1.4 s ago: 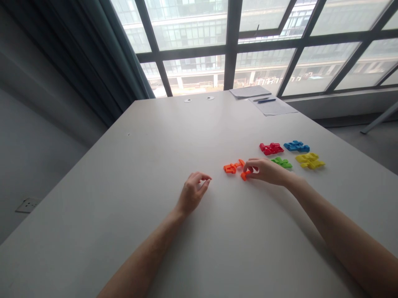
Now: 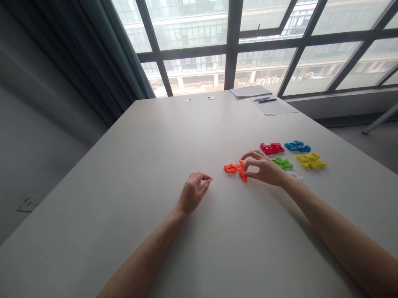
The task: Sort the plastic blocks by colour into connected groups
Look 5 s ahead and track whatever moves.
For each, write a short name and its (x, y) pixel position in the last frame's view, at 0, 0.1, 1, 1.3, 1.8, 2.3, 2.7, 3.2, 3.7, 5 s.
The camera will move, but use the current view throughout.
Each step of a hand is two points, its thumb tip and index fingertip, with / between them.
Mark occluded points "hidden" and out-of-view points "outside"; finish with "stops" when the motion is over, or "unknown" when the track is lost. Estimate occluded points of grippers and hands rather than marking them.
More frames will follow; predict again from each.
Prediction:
larger bunch of orange blocks: (243, 171) (243, 171) (243, 170) (242, 170) (241, 169) (241, 169) (242, 168) (242, 168) (243, 169) (333, 175)
right hand: (244, 174)/(247, 174) (245, 175)/(250, 175) (245, 173)/(249, 174) (243, 172)/(249, 173) (241, 173)/(242, 167) (243, 172)/(237, 165) (242, 173)/(239, 167) (243, 173)/(240, 168) (243, 174)/(240, 169) (335, 184)/(329, 171)

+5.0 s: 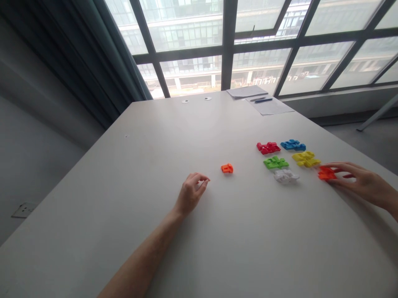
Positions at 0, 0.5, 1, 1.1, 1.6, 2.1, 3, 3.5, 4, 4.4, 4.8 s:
smaller bunch of orange blocks: (227, 169) (227, 169) (227, 169) (227, 169) (227, 169) (244, 171) (310, 175) stops
left hand: (206, 181)/(209, 183) (206, 181)/(209, 183) (206, 181)/(209, 183) (206, 181)/(209, 183) (206, 181)/(209, 183) (206, 181)/(209, 183) (207, 181)/(209, 184) (205, 184)/(210, 181) (201, 183)/(205, 173) stops
right hand: (329, 181)/(323, 169) (338, 185)/(333, 176) (325, 175)/(318, 167) (306, 173)/(298, 169) (228, 174)/(224, 165) (245, 176)/(244, 172) (314, 181)/(307, 171) (249, 177)/(238, 173) (229, 183)/(220, 176) stops

